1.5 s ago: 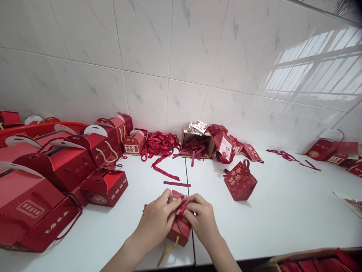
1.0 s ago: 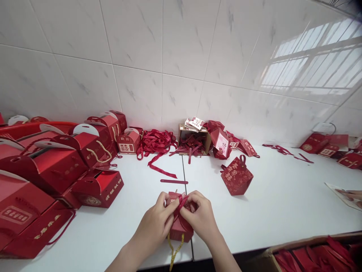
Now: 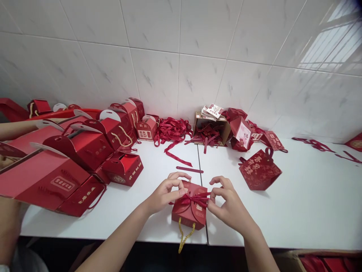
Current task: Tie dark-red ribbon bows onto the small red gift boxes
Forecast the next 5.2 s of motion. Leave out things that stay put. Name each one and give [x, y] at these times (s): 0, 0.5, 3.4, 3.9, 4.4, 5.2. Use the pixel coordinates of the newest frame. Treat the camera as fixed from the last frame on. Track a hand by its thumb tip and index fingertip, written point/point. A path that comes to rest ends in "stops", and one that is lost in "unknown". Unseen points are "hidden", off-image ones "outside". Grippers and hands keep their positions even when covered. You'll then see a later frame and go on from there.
small red gift box with gold cord handles: [190, 206] [193, 210] [262, 176] stops
small shiny red gift box: [124, 169] [124, 169] hidden [166, 180] [171, 190] [176, 193]
dark-red ribbon: [191, 199] [193, 205] [269, 168] stops
dark-red ribbon: [171, 154] [171, 154] [171, 153] [192, 143] [246, 205] [247, 209]
left hand: [183, 190]/[180, 199] [180, 199]/[173, 207] unknown
right hand: [211, 202]/[216, 208] [217, 208]/[215, 198] [190, 161]/[190, 163] [212, 146]/[206, 150] [248, 177]/[242, 173] [188, 184]/[186, 182]

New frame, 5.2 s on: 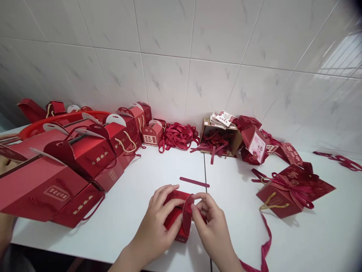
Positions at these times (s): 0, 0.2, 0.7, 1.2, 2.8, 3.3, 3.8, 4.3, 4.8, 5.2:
small shiny red gift box: [179, 216] [178, 216] [176, 215] [179, 215] [178, 219] [181, 223] [179, 221] [180, 224] [189, 220] [189, 220]
dark-red ribbon: [266, 248] [266, 248] [266, 248] [266, 248] [211, 236] [178, 202] [172, 206] [170, 206] [186, 211] [182, 205]
left hand: [177, 214]/[185, 204] [174, 208]/[183, 208] [167, 203]/[173, 199] [173, 210]/[183, 200] [160, 214]/[158, 204] [162, 215]/[163, 203] [162, 205]/[167, 209] [163, 200]/[167, 205] [155, 206]/[152, 218] [137, 209]/[133, 220]
right hand: [193, 205]/[191, 201] [189, 205]/[186, 201] [188, 205]/[188, 190] [189, 205]/[189, 187] [219, 225]/[212, 231] [172, 202]/[170, 208] [172, 204]/[170, 212] [169, 206]/[168, 214] [203, 217]/[200, 220] [214, 230]/[207, 238]

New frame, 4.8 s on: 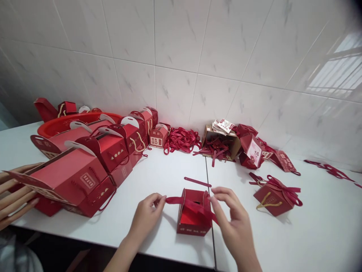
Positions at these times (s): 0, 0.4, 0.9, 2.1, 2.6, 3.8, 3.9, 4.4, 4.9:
dark-red ribbon: [191, 206] [187, 201] [191, 203] [198, 199] [202, 198] [211, 158] [213, 166] [200, 183] [200, 184]
left hand: [166, 197]/[163, 208] [151, 198]/[147, 209] [170, 194]/[175, 188] [167, 172]/[166, 169] [182, 159]/[181, 156] [210, 164]/[209, 176] [212, 169]/[211, 180] [197, 165]/[193, 184] [175, 183]/[176, 186]
right hand: [212, 200]/[209, 205] [218, 218]/[211, 228] [223, 200]/[218, 191] [247, 188]/[249, 194] [249, 175]/[247, 176] [225, 166]/[219, 163] [218, 173]/[211, 169] [217, 179]/[205, 181] [240, 189]/[235, 182]

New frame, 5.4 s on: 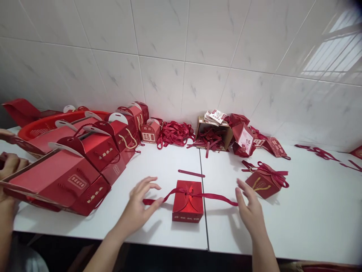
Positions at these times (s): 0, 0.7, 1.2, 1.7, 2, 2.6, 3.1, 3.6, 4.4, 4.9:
small shiny red gift box: [188, 202] [188, 199] [189, 198] [184, 205] [186, 212] [187, 204] [189, 213] [188, 216] [189, 219] [255, 207]
dark-red ribbon: [189, 194] [187, 193] [188, 193] [186, 194] [188, 200] [191, 204] [187, 204] [187, 207] [187, 211] [258, 194]
left hand: [160, 198]/[160, 193] [180, 195]/[176, 189] [171, 205]/[169, 210] [179, 195]/[186, 202] [179, 200]/[188, 200] [185, 205]/[195, 213] [177, 209]/[184, 212] [182, 202]/[180, 209] [178, 211]/[178, 211] [177, 200]/[175, 183]
right hand: [234, 190]/[233, 180] [199, 192]/[199, 182] [208, 190]/[206, 200] [194, 195]/[188, 202] [187, 199]/[184, 210] [196, 213]/[197, 211] [198, 213]/[198, 212] [202, 203]/[202, 204] [203, 233]/[203, 198] [254, 210]/[266, 193]

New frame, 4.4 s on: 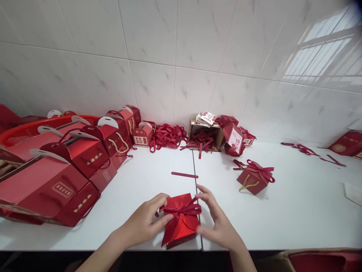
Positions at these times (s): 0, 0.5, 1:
small shiny red gift box: [181, 221] [245, 204] [262, 167]
dark-red ribbon: [179, 212] [247, 191] [265, 160]
left hand: [171, 213]/[171, 213] [169, 202]/[168, 186] [166, 195]/[162, 197]
right hand: [195, 233]/[195, 199] [244, 207]/[255, 190] [241, 182]/[266, 179]

